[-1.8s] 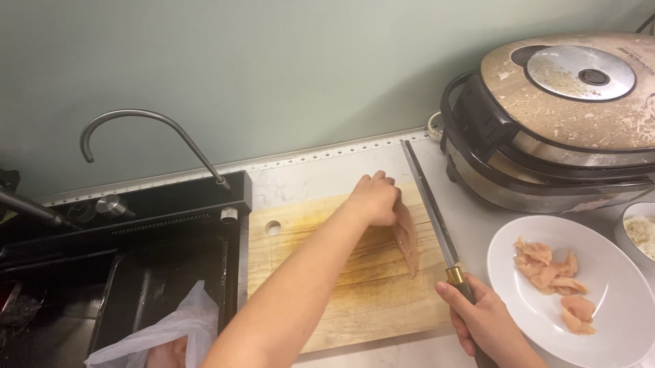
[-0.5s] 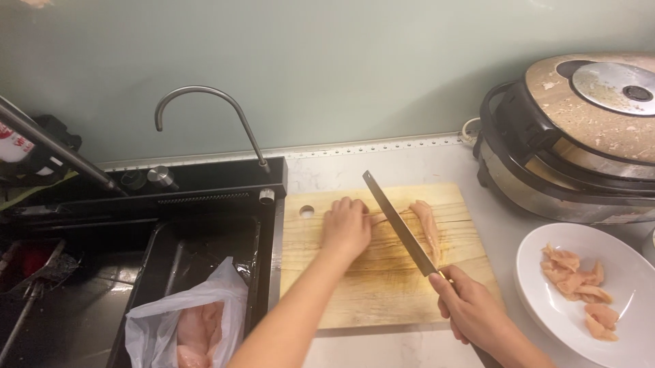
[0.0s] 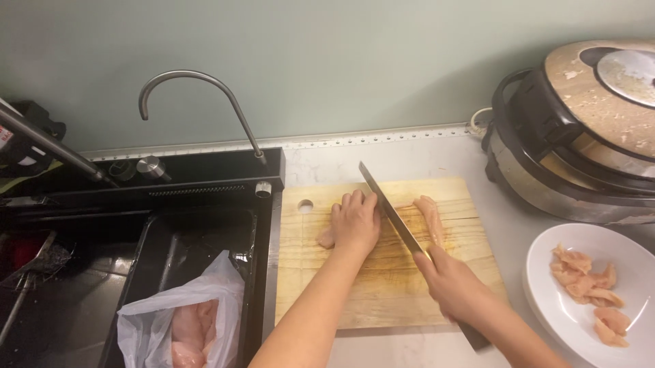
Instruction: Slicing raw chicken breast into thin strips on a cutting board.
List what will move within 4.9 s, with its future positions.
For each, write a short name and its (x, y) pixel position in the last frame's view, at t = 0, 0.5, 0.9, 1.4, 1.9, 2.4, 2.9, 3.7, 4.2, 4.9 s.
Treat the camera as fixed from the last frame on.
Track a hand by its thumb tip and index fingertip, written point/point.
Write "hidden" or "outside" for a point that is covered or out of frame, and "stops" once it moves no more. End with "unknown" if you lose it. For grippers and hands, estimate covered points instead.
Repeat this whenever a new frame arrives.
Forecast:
kitchen knife with black handle: (409, 240) (424, 243) (394, 250) (404, 241) (376, 246) (399, 236) (363, 252) (363, 262) (342, 234) (350, 272)
raw chicken strip: (330, 237) (366, 219) (361, 222) (353, 225) (349, 227) (344, 229) (342, 231) (338, 234) hidden hidden
left hand: (374, 210)/(372, 203) (359, 213)/(354, 216) (359, 213)/(354, 212) (346, 220)/(343, 219) (347, 218)/(343, 219) (336, 222)/(330, 224) (335, 220)/(330, 222) (327, 227)/(323, 229) (333, 230)/(326, 230) (315, 230)/(312, 232)
right hand: (420, 258)/(421, 275) (435, 266)/(432, 284) (407, 271)/(412, 289) (416, 260)/(413, 277) (387, 263)/(386, 275) (409, 258)/(407, 276) (374, 269)/(372, 286) (378, 280)/(375, 298) (351, 253)/(356, 268) (364, 291)/(362, 310)

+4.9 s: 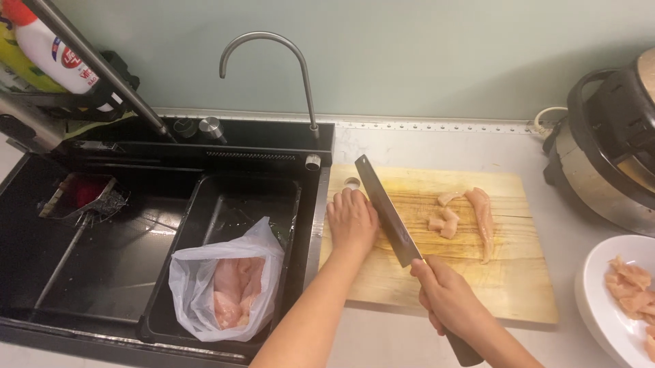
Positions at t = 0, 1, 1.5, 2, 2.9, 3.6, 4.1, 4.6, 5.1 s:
kitchen knife with black handle: (403, 243) (511, 224) (488, 238) (479, 243) (503, 268) (503, 261) (502, 260) (532, 247) (518, 242)
raw chicken strip: hidden (413, 213) (406, 216) (400, 211) (400, 211) (407, 213) hidden hidden hidden
small raw chicken piece: hidden hidden hidden hidden hidden hidden hidden (457, 201) (419, 203)
left hand: (368, 203)/(364, 204) (414, 199)/(408, 203) (400, 217)/(404, 216) (374, 198)/(372, 195) (364, 233)/(365, 210) (385, 225)/(386, 194) (480, 211)/(484, 207) (456, 198)/(455, 179) (418, 206)/(412, 185)
right hand: (416, 263)/(410, 282) (536, 248)/(506, 252) (510, 280)/(504, 283) (499, 293)/(515, 328) (508, 330)/(526, 360) (513, 315)/(516, 348) (512, 297)/(513, 329) (539, 286)/(528, 317) (528, 292)/(525, 320)

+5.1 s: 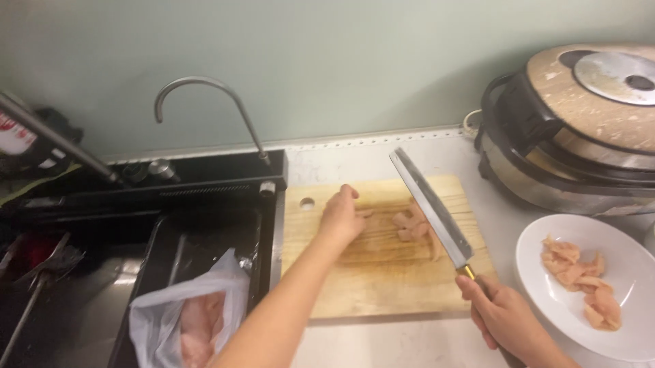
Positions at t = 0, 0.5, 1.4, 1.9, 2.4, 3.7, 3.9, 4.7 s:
kitchen knife with black handle: (450, 237) (430, 258) (463, 229) (470, 233) (463, 234) (425, 287) (431, 278) (450, 214)
small raw chicken piece: (363, 214) (359, 226) (394, 229) hidden hidden hidden hidden hidden
small raw chicken piece: hidden hidden hidden hidden (417, 225) (349, 232) (349, 232) hidden
left hand: (363, 217)/(355, 197) (326, 238)/(318, 214) (394, 235)/(393, 219) (411, 220)/(416, 210) (405, 239)/(419, 220) (322, 233)/(322, 210) (328, 230)/(328, 206) (517, 235)/(533, 211)
right hand: (463, 281)/(466, 308) (444, 320)/(465, 342) (469, 258)/(469, 290) (476, 264)/(472, 296) (471, 267)/(469, 297) (447, 330)/(475, 360) (452, 323)/(474, 347) (479, 282)/(468, 303)

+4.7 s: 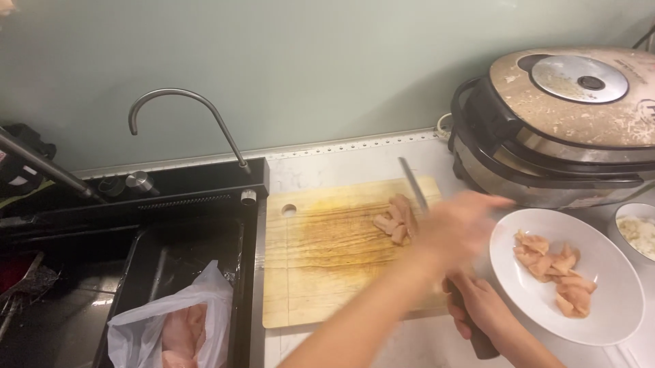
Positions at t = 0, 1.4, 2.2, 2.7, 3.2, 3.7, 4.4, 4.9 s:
kitchen knife with black handle: (425, 210) (423, 257) (440, 229) (439, 237) (444, 231) (428, 223) (421, 254) (406, 276)
small raw chicken piece: hidden (354, 224) (366, 224) (543, 244) hidden hidden hidden hidden
small raw chicken piece: hidden hidden hidden hidden hidden (343, 224) (343, 224) (355, 216)
left hand: (483, 225)/(496, 202) (323, 238)/(317, 219) (366, 232)/(367, 215) (543, 239)/(524, 216) (395, 228)/(399, 215) (329, 233)/(319, 210) (315, 239)/(307, 216) (323, 237)/(317, 209)
right hand: (455, 274)/(446, 294) (439, 313)/(465, 342) (452, 266)/(457, 300) (458, 274)/(456, 304) (455, 261)/(452, 294) (440, 277)/(452, 296) (432, 306)/(450, 335) (427, 309)/(446, 338)

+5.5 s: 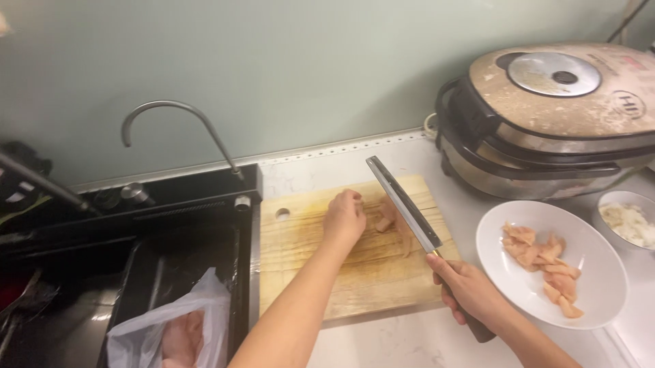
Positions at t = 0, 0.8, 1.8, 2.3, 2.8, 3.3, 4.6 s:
kitchen knife with black handle: (420, 228) (429, 225) (406, 267) (414, 241) (409, 217) (431, 229) (411, 266)
small raw chicken piece: hidden (386, 217) (334, 230) (345, 223) (482, 214) hidden hidden
small raw chicken piece: hidden hidden hidden hidden (387, 210) (388, 209) (336, 228)
left hand: (355, 211)/(357, 197) (380, 226)/(384, 211) (306, 242)/(299, 220) (333, 233)/(331, 211) (472, 218)/(475, 192) (390, 216)/(382, 208) (311, 233)/(305, 217)
right hand: (431, 257)/(437, 290) (440, 253)/(440, 286) (423, 304)/(448, 331) (429, 276)/(441, 310) (437, 266)/(439, 294) (443, 257)/(443, 290) (430, 298)/(454, 323)

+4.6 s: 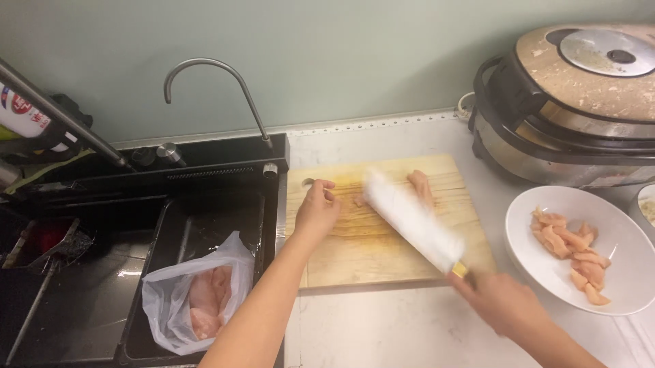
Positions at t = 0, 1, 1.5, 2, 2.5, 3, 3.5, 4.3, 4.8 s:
kitchen knife with black handle: (433, 240) (447, 202) (441, 184) (463, 209) (462, 215) (439, 218) (410, 216) (402, 214) (380, 189)
long raw chicken strip: (423, 189) (423, 189) (423, 189) (421, 194) (413, 141) (376, 192) (373, 192) (369, 191) (367, 191)
small raw chicken piece: (360, 200) (379, 195) (537, 196) hidden hidden hidden hidden hidden hidden
left hand: (336, 202)/(330, 187) (372, 205)/(374, 185) (522, 195)/(522, 166) (410, 190)/(424, 178) (412, 142)/(406, 147) (373, 191)/(361, 187) (372, 180)/(367, 181) (361, 185)/(358, 187) (363, 184)/(358, 185)
right hand: (450, 271)/(471, 297) (457, 234)/(458, 266) (468, 240)/(465, 267) (456, 250)/(462, 266) (459, 256)/(464, 247) (452, 241)/(444, 252) (419, 228)/(419, 250) (417, 228)/(416, 251) (390, 201)/(393, 223)

